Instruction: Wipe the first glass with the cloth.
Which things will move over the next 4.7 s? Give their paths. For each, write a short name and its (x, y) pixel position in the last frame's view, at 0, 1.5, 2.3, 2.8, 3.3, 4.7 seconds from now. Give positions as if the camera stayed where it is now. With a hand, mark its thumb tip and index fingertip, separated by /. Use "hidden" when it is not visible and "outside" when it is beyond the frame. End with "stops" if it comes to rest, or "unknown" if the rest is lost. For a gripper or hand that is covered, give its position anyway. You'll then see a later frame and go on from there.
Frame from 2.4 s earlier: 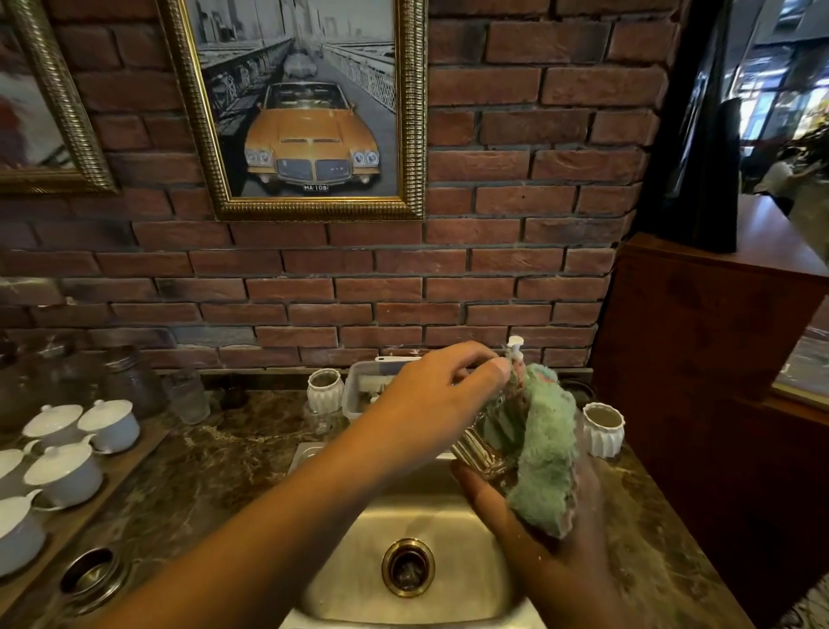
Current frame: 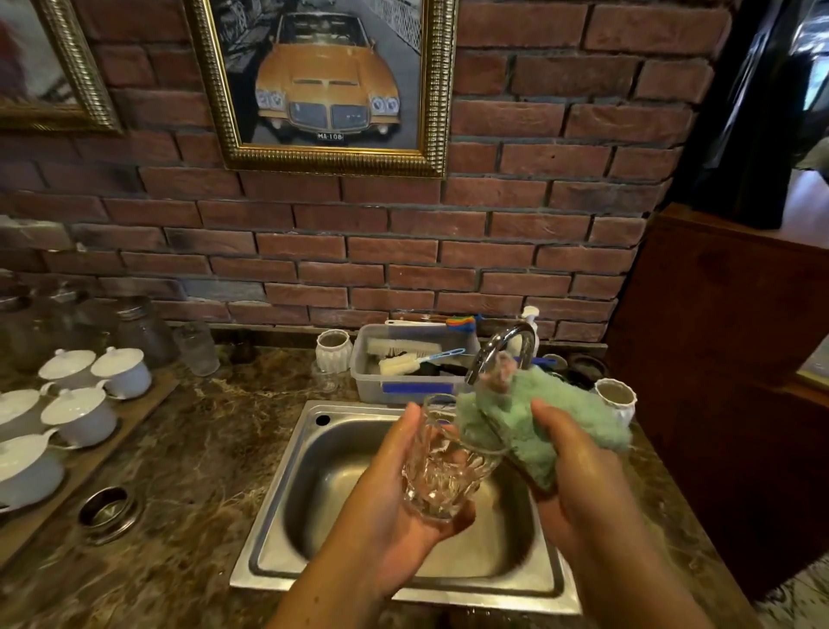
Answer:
clear drinking glass: (449, 460) (429, 492) (424, 498) (431, 497) (441, 490) (461, 474)
green and pink cloth: (538, 418) (456, 500) (450, 523) (454, 493) (467, 516) (486, 511)
left hand: (418, 407)/(471, 434) (414, 462)/(427, 472) (406, 450)/(431, 474) (384, 456)/(410, 455) (406, 420)/(428, 442) (433, 421)/(460, 433)
right hand: (495, 441)/(487, 437) (432, 532)/(425, 493) (446, 542)/(419, 497) (412, 540)/(406, 481) (417, 543)/(413, 516) (438, 519)/(430, 477)

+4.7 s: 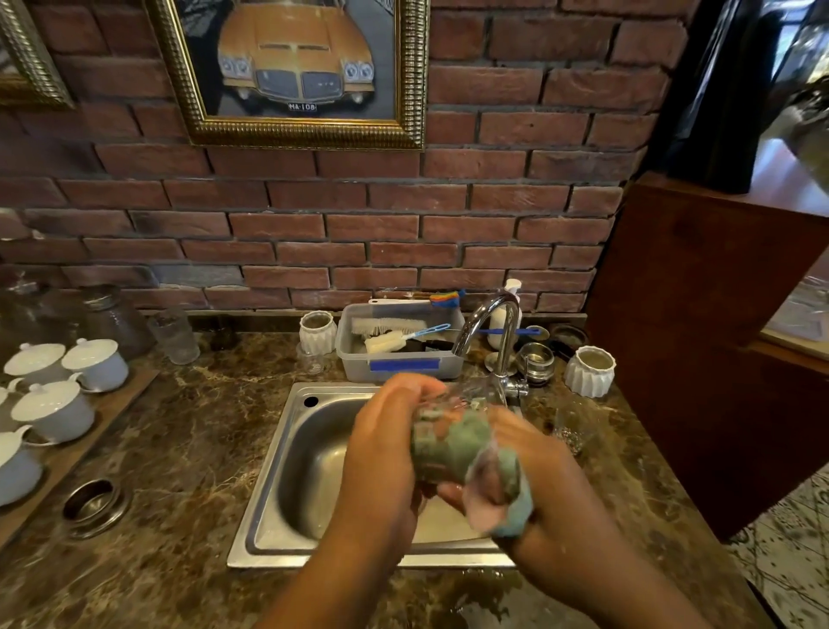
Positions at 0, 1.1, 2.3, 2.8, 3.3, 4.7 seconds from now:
clear drinking glass: (456, 434) (457, 441) (483, 471) (461, 514) (430, 523) (264, 576)
green and pink cloth: (482, 467) (493, 480) (520, 460) (511, 469) (527, 461) (318, 563)
left hand: (426, 385)/(454, 395) (428, 388)/(455, 399) (462, 442)/(479, 434) (469, 459)/(499, 485) (411, 458)/(465, 508) (279, 623)/(251, 533)
right hand: (436, 477)/(426, 439) (429, 490)/(415, 440) (481, 493)/(465, 461) (511, 427)/(482, 427) (511, 460)/(508, 437) (288, 572)/(277, 575)

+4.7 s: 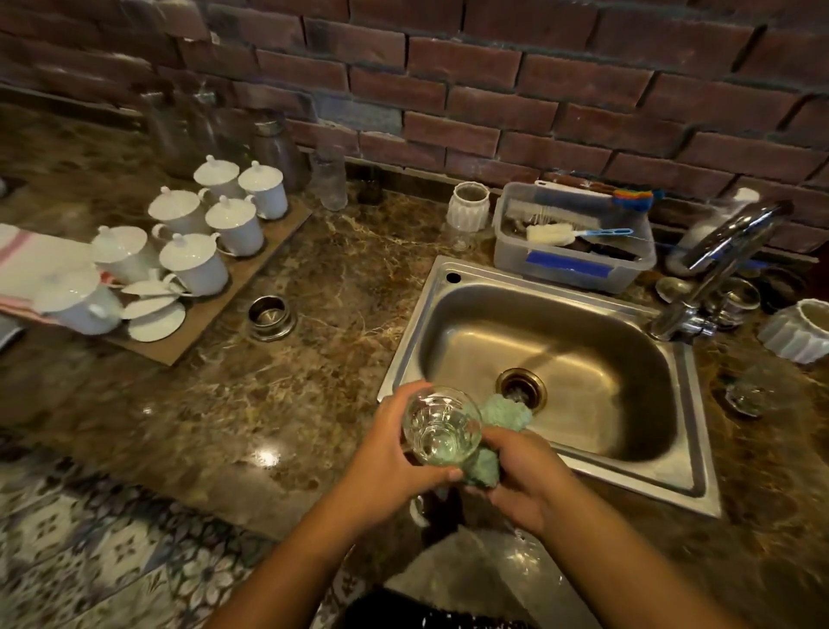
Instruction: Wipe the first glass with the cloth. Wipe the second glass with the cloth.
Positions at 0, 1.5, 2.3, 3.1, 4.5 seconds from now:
clear drinking glass: (442, 428) (311, 404) (312, 410) (312, 410) hidden
green and pink cloth: (492, 434) (354, 428) (576, 438) outside outside
left hand: (467, 475)/(436, 388) (320, 433)/(293, 366) (553, 421)/(546, 414) (820, 486)/(791, 448) (806, 415)/(803, 376)
right hand: (462, 432)/(450, 430) (346, 427)/(344, 421) (589, 464)/(551, 417) outside/(799, 469) outside

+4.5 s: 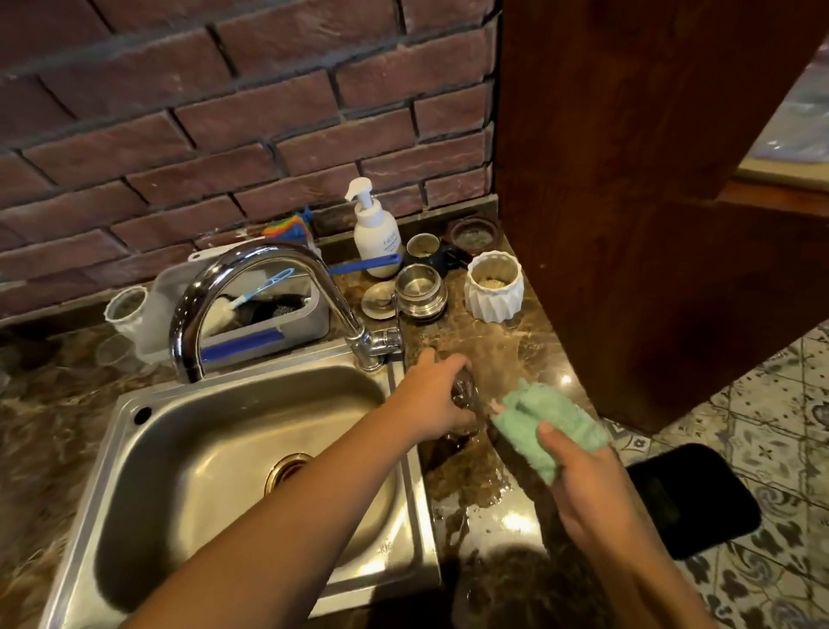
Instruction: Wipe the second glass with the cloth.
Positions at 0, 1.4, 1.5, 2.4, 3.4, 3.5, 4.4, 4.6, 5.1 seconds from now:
clear drinking glass: (459, 396) outside outside outside outside outside outside outside outside
green and pink cloth: (544, 425) outside outside hidden hidden hidden hidden hidden hidden

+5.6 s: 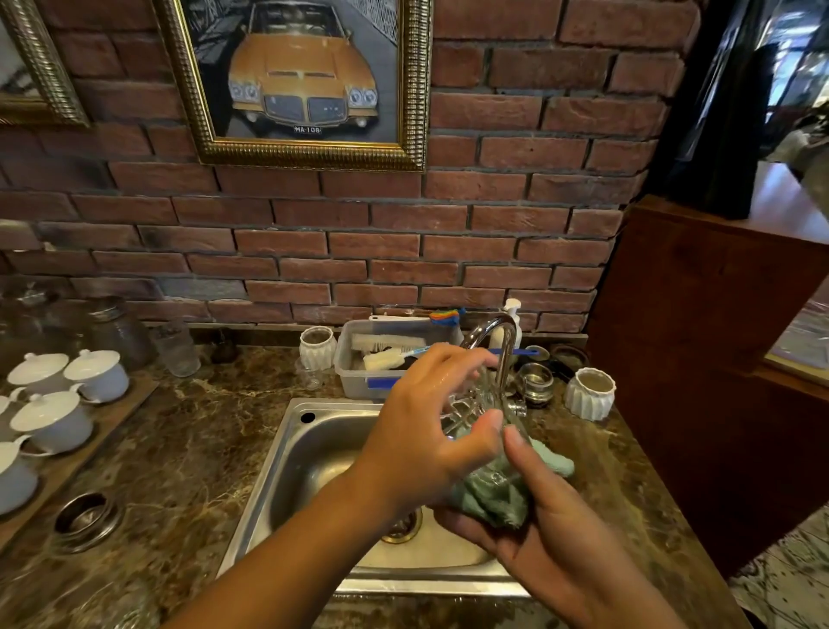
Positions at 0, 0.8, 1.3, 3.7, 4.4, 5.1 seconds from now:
clear drinking glass: (482, 434) (478, 435) (459, 427) (435, 493) (421, 494) (432, 482)
green and pink cloth: (508, 482) (531, 455) (519, 447) (465, 528) (444, 529) (465, 487)
left hand: (496, 413)/(500, 363) (484, 404)/(476, 348) (494, 441)/(466, 409) (417, 435)/(435, 466) (412, 429)/(440, 461) (408, 439)/(436, 451)
right hand: (501, 429)/(459, 440) (481, 454)/(462, 401) (453, 489)/(483, 435) (489, 472)/(496, 459) (408, 546)/(408, 473) (405, 505)/(418, 488)

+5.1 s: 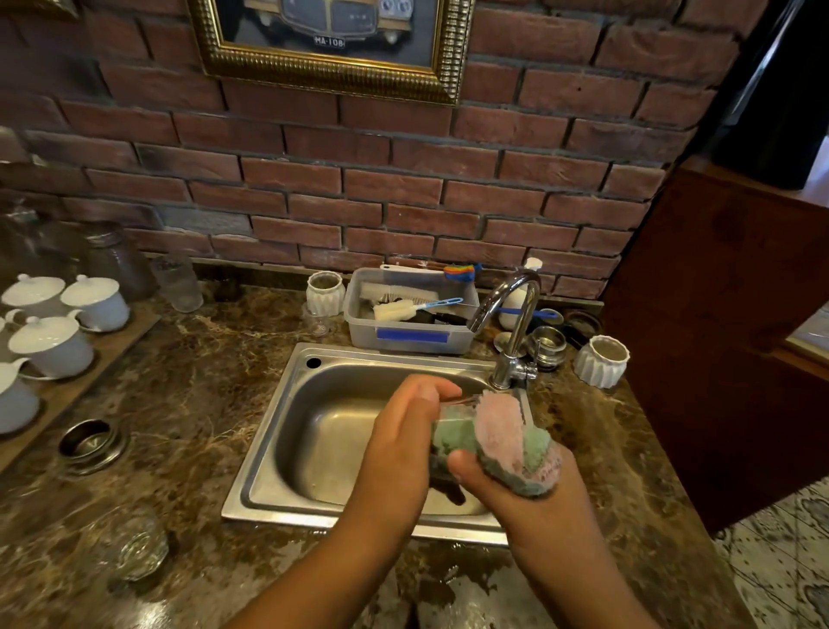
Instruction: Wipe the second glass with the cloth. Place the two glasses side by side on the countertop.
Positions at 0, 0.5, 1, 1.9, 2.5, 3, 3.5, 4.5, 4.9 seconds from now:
clear drinking glass: (466, 438) (482, 449) (452, 540) (305, 525) (221, 544) (224, 548) (224, 547) stops
green and pink cloth: (505, 446) (513, 451) (482, 504) (380, 521) (264, 544) (259, 546) (271, 553) (426, 607) outside
left hand: (439, 392)/(469, 406) (446, 396)/(469, 413) (479, 482)/(503, 498) (333, 569)/(302, 500) (239, 587)/(222, 513) (236, 591)/(227, 520) (236, 588)/(212, 506) (417, 592)/(398, 575) outside/(405, 597)
right hand: (440, 461)/(451, 443) (464, 472)/(455, 440) (456, 502)/(444, 493) (383, 512)/(371, 500) (258, 542)/(255, 523) (255, 544)/(253, 520) (264, 549)/(270, 523) (441, 599)/(435, 561) outside/(471, 625)

